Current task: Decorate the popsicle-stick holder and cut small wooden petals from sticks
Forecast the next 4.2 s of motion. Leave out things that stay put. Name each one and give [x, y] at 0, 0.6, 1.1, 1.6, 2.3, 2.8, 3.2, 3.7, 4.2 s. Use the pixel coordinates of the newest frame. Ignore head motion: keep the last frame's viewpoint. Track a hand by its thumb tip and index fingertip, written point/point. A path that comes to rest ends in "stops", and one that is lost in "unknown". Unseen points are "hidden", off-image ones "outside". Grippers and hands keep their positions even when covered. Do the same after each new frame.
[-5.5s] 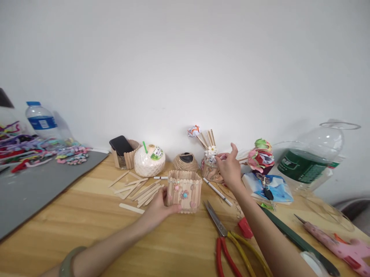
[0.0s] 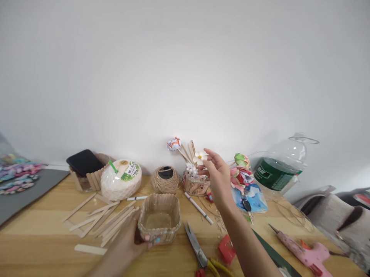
decorated popsicle-stick holder: [160, 219] [161, 221] [159, 230] [161, 232] [160, 232] [159, 227] [159, 219] [159, 211] [159, 211]
white flower with yellow center: [201, 157] [193, 236] [182, 228] [183, 240] [180, 241] [177, 243] [214, 203] [200, 158] hidden
left hand: [150, 238]/[152, 215] [151, 242]/[161, 220] [162, 212]/[165, 214] [163, 215]/[164, 214] [162, 218]/[166, 214] [160, 214]/[165, 211] unknown
right hand: [204, 160]/[202, 151] [200, 233]/[193, 228] [182, 219]/[184, 218] [186, 227]/[184, 226] [181, 228]/[180, 229] [181, 227]/[181, 230] [217, 193]/[217, 186] [209, 157]/[207, 148] [194, 158]/[198, 150]

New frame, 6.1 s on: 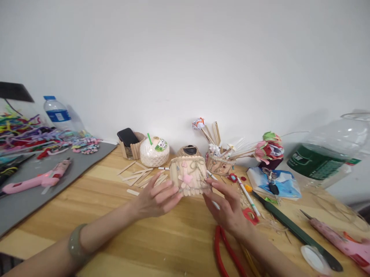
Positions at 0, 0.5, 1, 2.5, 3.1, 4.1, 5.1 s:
decorated popsicle-stick holder: [190, 176] [188, 181] [190, 181] [193, 159] [194, 170] [196, 177] [197, 178]
right hand: [209, 196]/[204, 195] [212, 204]/[203, 206] [203, 179]/[199, 182] [208, 171]/[203, 164] [205, 182]/[203, 165] [206, 178]/[207, 170] [207, 177]/[203, 169]

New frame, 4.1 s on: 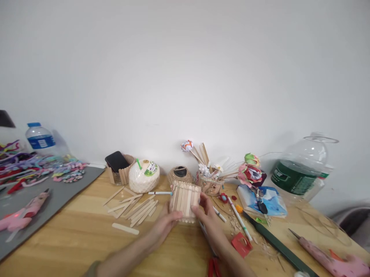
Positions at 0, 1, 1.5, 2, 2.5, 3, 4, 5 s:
left hand: [181, 211]/[178, 196] [179, 201]/[177, 194] [180, 204]/[178, 194] [182, 206]/[179, 194] [180, 216]/[177, 189] [163, 215]/[169, 184] [118, 226]/[124, 224] [149, 211]/[152, 213]
right hand: [194, 204]/[196, 193] [195, 203]/[192, 192] [195, 203]/[197, 191] [195, 206]/[200, 192] [191, 212]/[200, 189] [195, 208]/[197, 191] [222, 263]/[228, 253] unknown

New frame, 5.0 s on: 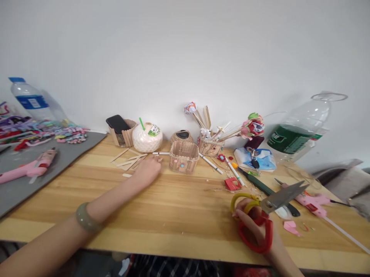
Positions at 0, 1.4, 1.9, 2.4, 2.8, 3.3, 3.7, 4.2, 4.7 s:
red and yellow scissors: hidden [94, 190] [53, 192] [66, 192] [150, 201] [193, 178] [211, 185] [215, 155] [210, 174]
small wooden stick piece: hidden hidden [79, 173] [90, 176] [164, 196] hidden hidden hidden [187, 169]
left hand: [156, 166]/[159, 169] [101, 181]/[102, 186] [56, 185]/[57, 185] [75, 186]/[74, 187] [161, 189]/[162, 204] [198, 168]/[202, 174] [201, 168]/[211, 174] [193, 187]/[193, 173] [191, 170]/[186, 170]

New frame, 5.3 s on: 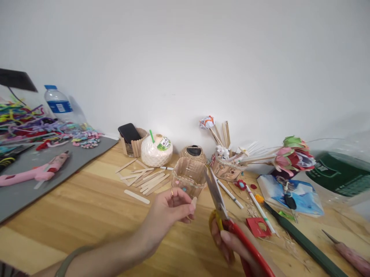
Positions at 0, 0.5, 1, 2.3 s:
red and yellow scissors: [225, 221] [235, 221] [236, 224] [227, 224]
small wooden stick piece: [194, 202] [204, 222] [206, 229] [196, 209]
left hand: [197, 205]/[190, 206] [200, 226]/[201, 231] [207, 232]/[203, 231] [201, 209]/[192, 211]
right hand: [217, 230]/[216, 242] [205, 228]/[209, 223] [204, 228]/[212, 227] [209, 229]/[210, 232]

